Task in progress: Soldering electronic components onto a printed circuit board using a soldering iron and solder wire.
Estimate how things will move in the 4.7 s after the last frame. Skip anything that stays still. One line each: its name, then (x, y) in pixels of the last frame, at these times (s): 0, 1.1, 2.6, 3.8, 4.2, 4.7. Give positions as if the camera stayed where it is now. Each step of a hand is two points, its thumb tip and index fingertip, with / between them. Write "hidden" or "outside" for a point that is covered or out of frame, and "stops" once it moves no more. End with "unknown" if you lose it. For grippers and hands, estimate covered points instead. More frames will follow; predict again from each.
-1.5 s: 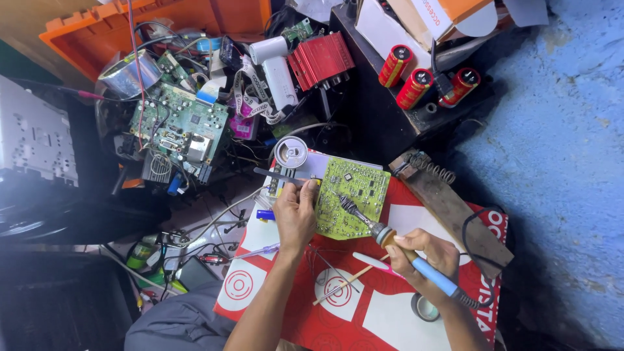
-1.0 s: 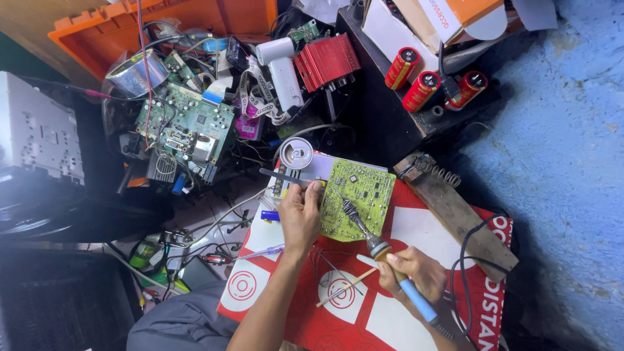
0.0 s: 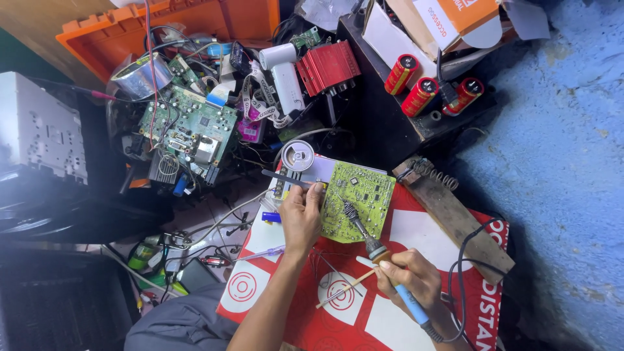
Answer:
blue-handled soldering iron: (384, 260) (392, 259) (395, 253) (405, 241) (382, 246) (384, 246)
right hand: (375, 270)/(383, 266) (394, 269)/(401, 268) (390, 268)/(395, 260) (413, 246)/(409, 240) (382, 261)/(389, 252) (384, 260)/(390, 250)

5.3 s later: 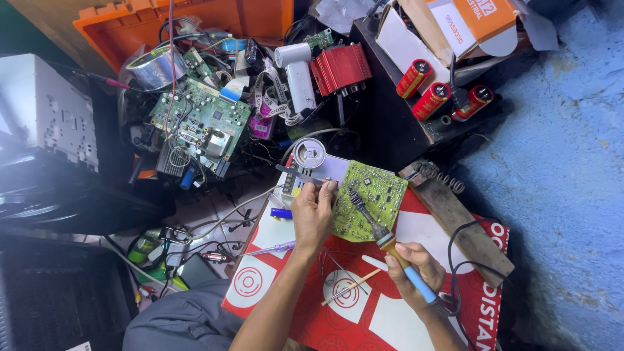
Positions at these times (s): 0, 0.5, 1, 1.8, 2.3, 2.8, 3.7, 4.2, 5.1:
blue-handled soldering iron: (390, 246) (394, 242) (409, 243) (444, 201) (430, 197) (429, 194) (427, 206) (423, 209) (397, 212)
right hand: (390, 260)/(398, 252) (394, 256)/(399, 249) (411, 254)/(417, 246) (461, 189)/(454, 194) (447, 185)/(442, 193) (446, 182)/(440, 191) (446, 202)/(448, 202) (432, 201)/(439, 207) (397, 214)/(403, 214)

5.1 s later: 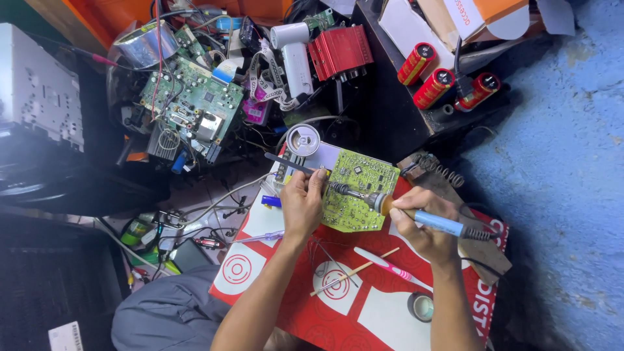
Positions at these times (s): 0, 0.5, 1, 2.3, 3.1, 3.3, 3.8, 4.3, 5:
blue-handled soldering iron: (390, 206) (428, 200) (392, 248) (389, 257) (389, 259) (389, 259) (385, 258) (385, 259) (392, 256)
left hand: (322, 168)/(325, 178) (319, 169)/(325, 182) (323, 169)/(324, 185) stops
right hand: (390, 207)/(396, 207) (433, 203)/(434, 200) (384, 259)/(400, 261) (386, 265)/(396, 267) (385, 266)/(395, 268) (385, 265)/(395, 268) (381, 266)/(392, 270) (382, 268)/(392, 270) (394, 262)/(401, 265)

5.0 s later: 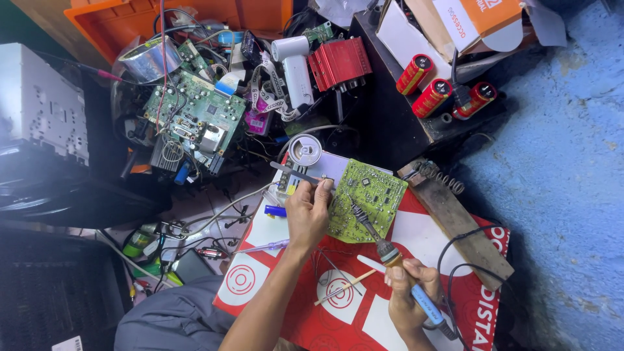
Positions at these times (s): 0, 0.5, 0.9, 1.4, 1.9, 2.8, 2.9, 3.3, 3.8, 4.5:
right hand: (397, 270)/(405, 273) (388, 272)/(399, 273) stops

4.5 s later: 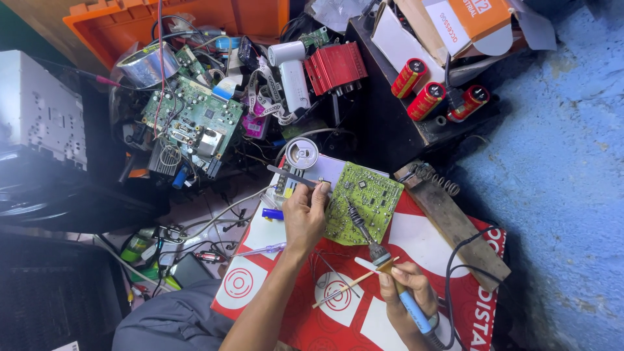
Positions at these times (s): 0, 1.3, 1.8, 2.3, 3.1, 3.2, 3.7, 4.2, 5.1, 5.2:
right hand: (385, 276)/(395, 279) (381, 277)/(391, 278) (383, 276)/(394, 276) (394, 271)/(402, 272) (369, 280)/(379, 281) (369, 281)/(375, 283) (371, 279)/(369, 281) stops

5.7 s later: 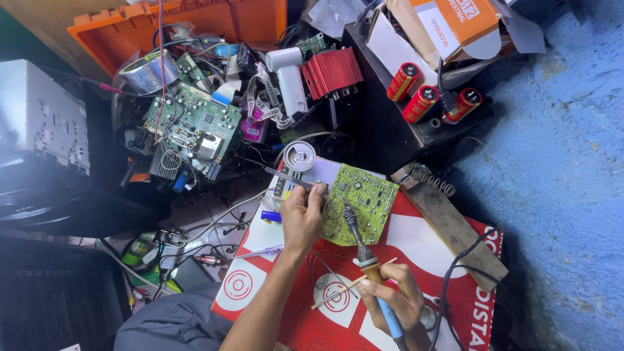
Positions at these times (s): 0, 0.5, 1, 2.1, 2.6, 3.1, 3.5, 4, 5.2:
blue-handled soldering iron: (371, 271) (372, 270) (373, 270) (380, 266) (413, 227) (417, 200) (420, 198) (420, 186) (404, 183)
right hand: (361, 287)/(364, 282) (364, 292)/(365, 281) (362, 290)/(364, 278) (374, 286)/(371, 277) (422, 234)/(413, 240) (420, 205)/(424, 201) (425, 191)/(424, 192) (429, 174)/(433, 176) (412, 164)/(414, 181)

